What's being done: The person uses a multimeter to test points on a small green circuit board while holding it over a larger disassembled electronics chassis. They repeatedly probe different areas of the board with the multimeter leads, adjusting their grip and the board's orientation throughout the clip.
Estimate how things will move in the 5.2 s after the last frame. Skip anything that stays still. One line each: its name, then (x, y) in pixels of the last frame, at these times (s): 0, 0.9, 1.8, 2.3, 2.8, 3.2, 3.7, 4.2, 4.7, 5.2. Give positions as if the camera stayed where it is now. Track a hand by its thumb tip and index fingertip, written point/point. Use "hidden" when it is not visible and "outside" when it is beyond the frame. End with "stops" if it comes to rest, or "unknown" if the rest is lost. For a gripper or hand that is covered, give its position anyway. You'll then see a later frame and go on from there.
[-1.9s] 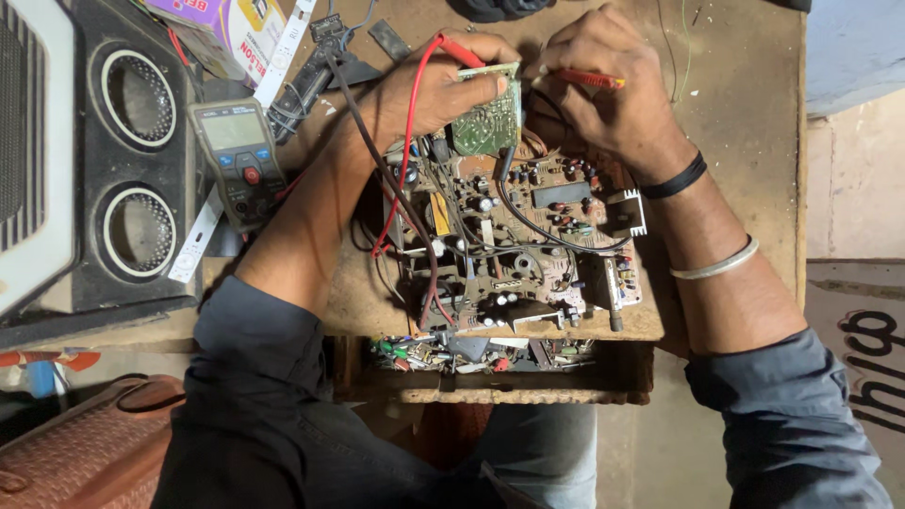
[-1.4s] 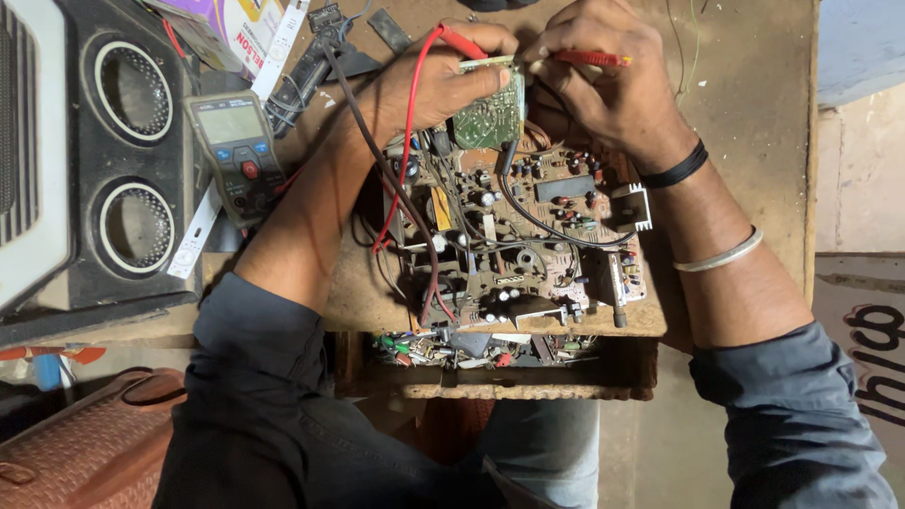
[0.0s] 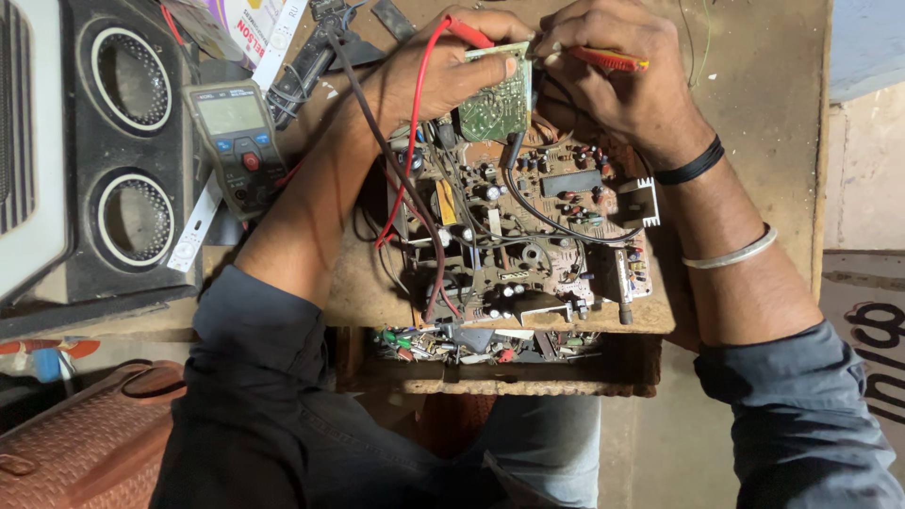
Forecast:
small green circuit board: (495, 99) (498, 101) (501, 93) (493, 80) (503, 81) (497, 86) (495, 85) (509, 84) (514, 80) (499, 94)
red multimeter probe: (474, 37) (476, 36) (469, 20) (469, 8) (473, 11) (458, 17) (459, 15) (473, 20) (473, 11) (474, 32)
red and yellow handled cutter: (605, 59) (614, 54) (610, 48) (597, 35) (599, 37) (599, 43) (609, 39) (607, 45) (616, 35) (606, 53)
left hand: (516, 67)/(532, 48) (519, 68)/(534, 48) (520, 53)/(516, 47) (511, 31)/(509, 37) (521, 34)/(525, 34) (515, 42)/(512, 44) (513, 39)/(515, 36) (530, 45)/(529, 45) (541, 34)/(532, 36) (530, 61)/(535, 58)
right hand: (557, 52)/(549, 49) (570, 45)/(553, 49) (596, 54)/(589, 24) (578, 49)/(580, 3) (580, 50)/(577, 8) (581, 56)/(576, 17) (586, 56)/(584, 21) (587, 60)/(578, 27) (590, 45)/(581, 18) (555, 58)/(550, 49)

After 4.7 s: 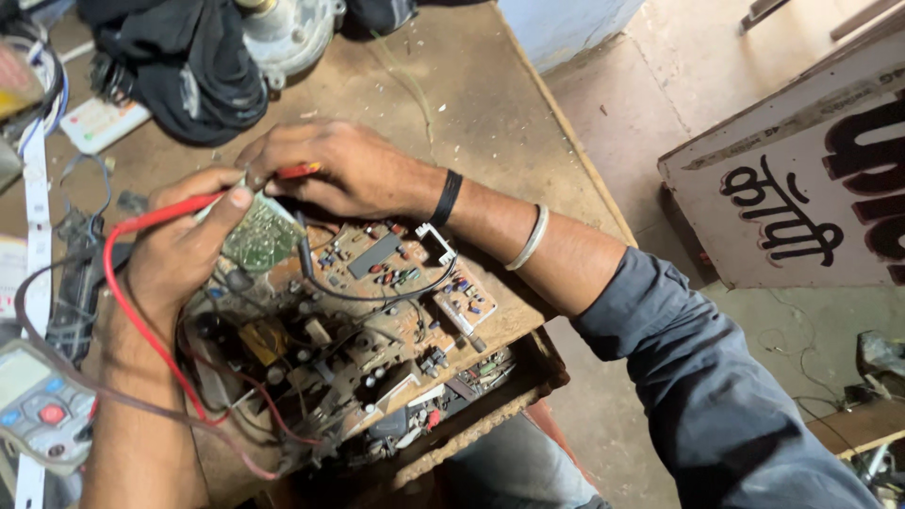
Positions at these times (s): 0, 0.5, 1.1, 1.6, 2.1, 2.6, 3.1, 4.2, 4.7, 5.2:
small green circuit board: (259, 232) (253, 250) (252, 242) stops
red multimeter probe: (178, 209) (195, 221) (194, 215) stops
left hand: (250, 192)/(254, 189) (255, 216)/(265, 205) (253, 218)/(248, 188) (257, 219)/(251, 192) (254, 219)/(260, 199) (252, 221)/(256, 205) (250, 220)/(254, 206) (231, 202)/(240, 218) (234, 201)/(249, 202) (236, 202)/(253, 202)
right hand: (282, 189)/(255, 179) (268, 206)/(258, 204) (273, 190)/(264, 186) (265, 191)/(259, 188) stops

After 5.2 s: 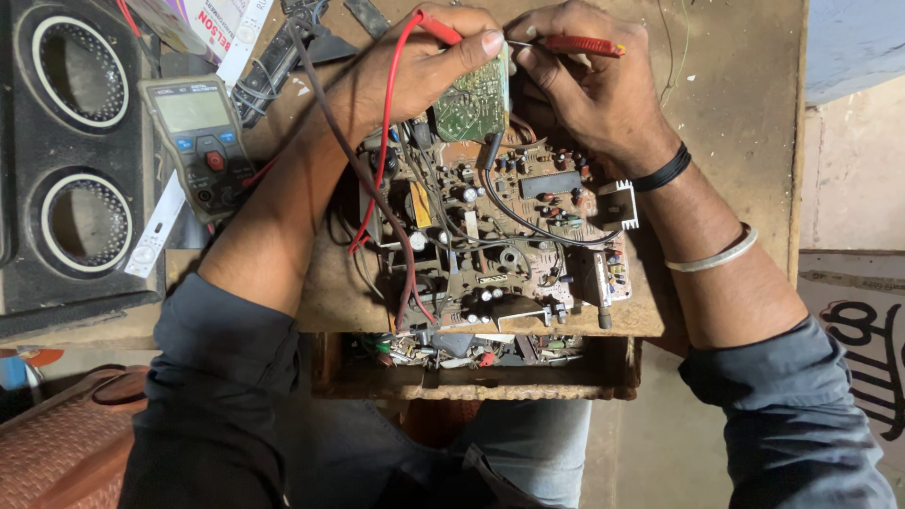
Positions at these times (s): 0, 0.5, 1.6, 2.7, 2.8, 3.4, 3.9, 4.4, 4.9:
red multimeter probe: (444, 31) (442, 31) (442, 28) (443, 33) (442, 34) (435, 37) (434, 30) (445, 31) (427, 20)
red and yellow handled cutter: (578, 45) (577, 44) (574, 41) (583, 49) (585, 46) (551, 98) (544, 98) (572, 107) (578, 16)
left hand: (495, 44)/(495, 55) (495, 43)/(496, 50) (497, 38)/(496, 52) (496, 42)/(498, 54) (498, 38)/(500, 47) (499, 33)/(500, 62) (496, 35)/(457, 69) (505, 35)/(476, 64) (493, 28)/(460, 59)
right hand: (528, 53)/(525, 39) (526, 52)/(522, 41) (526, 53)/(525, 35) (537, 51)/(525, 35) (537, 49)/(532, 34) (513, 64)/(539, 49) (506, 106)/(522, 83) (534, 113)/(533, 92) (542, 64)/(546, 54)

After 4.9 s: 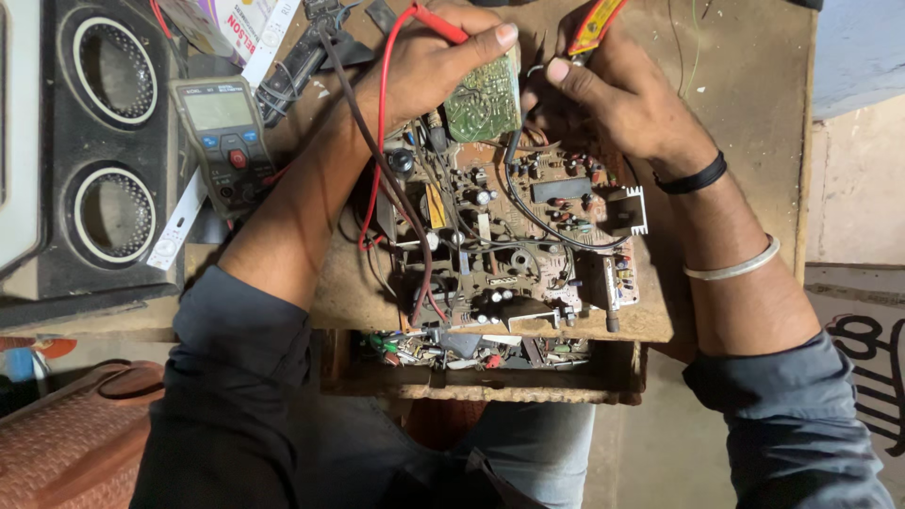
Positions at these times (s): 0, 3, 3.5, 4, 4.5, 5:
red multimeter probe: (445, 27) hidden hidden (470, 52) stops
red and yellow handled cutter: (594, 25) hidden (556, 65) (556, 66) (557, 55) (561, 62)
right hand: (557, 71)/(561, 62) (540, 92)/(547, 77) (546, 89)/(550, 76) (549, 93)/(554, 78) (542, 86)/(551, 68) (537, 99)/(551, 88)

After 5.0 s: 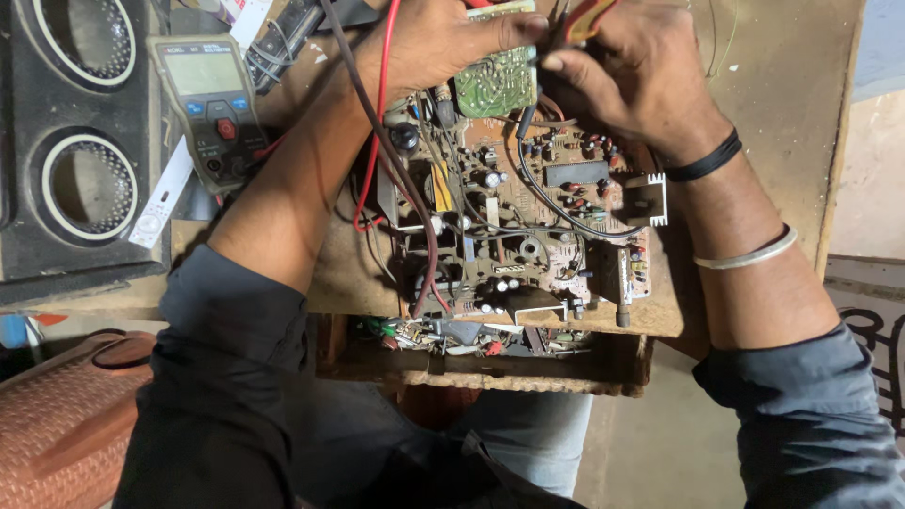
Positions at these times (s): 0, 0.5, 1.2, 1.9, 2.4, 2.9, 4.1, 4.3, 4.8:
small green circuit board: (495, 65) (494, 61) (493, 56) (496, 55) (495, 56) (495, 58) (500, 35) (501, 31) (491, 41)
red multimeter probe: (478, 3) outside outside outside outside outside outside outside outside
red and yellow handled cutter: (585, 18) (575, 38) outside outside (575, 11) outside outside outside outside
black multimeter probe: (553, 33) (554, 30) (557, 31) (562, 17) (550, 31) (556, 29) (547, 42) (549, 39) (539, 61)
right hand: (556, 62)/(572, 49) (558, 71)/(576, 56) (592, 24)/(604, 22) (563, 36)/(581, 20) (554, 57)/(567, 38) (569, 41)/(584, 32) (552, 49)/(569, 27) (553, 45)/(568, 22) (542, 66)/(559, 39)

